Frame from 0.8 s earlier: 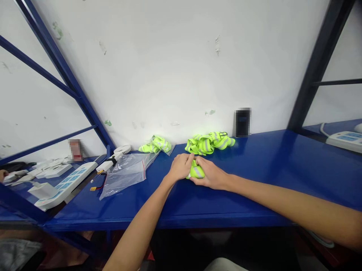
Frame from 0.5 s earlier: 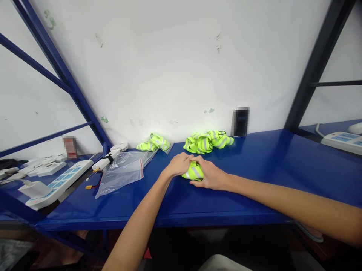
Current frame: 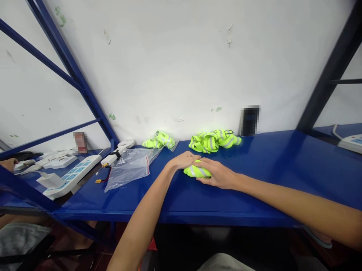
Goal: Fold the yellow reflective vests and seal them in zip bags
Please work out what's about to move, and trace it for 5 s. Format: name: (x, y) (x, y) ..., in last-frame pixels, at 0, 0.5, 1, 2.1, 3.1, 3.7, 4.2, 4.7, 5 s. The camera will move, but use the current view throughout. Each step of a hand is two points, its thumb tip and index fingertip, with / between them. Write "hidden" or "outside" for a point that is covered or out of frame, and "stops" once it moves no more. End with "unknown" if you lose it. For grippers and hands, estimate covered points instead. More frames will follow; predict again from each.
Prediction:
rolled yellow reflective vest: (197, 171) (195, 166) (198, 161) (214, 153) (210, 155) (202, 150) (185, 159) (188, 168) (187, 168)
clear zip bag with red strip: (128, 172) (128, 172) (123, 174) (191, 144) (189, 151) (188, 152) (193, 157) (194, 164) (192, 164)
left hand: (202, 157)/(193, 164) (189, 147)/(190, 157) (149, 168)/(145, 157) (204, 151)/(207, 138) (208, 164)/(207, 142) (209, 161)/(202, 140) (216, 165)/(214, 148) (204, 149)/(196, 159) (202, 147)/(193, 157)
right hand: (199, 179)/(191, 165) (198, 173)/(191, 162) (199, 167)/(195, 157) (210, 146)/(211, 133) (211, 147)/(216, 144) (208, 155)/(205, 143) (208, 161)/(212, 164) (203, 160)/(203, 171) (200, 161)/(205, 162)

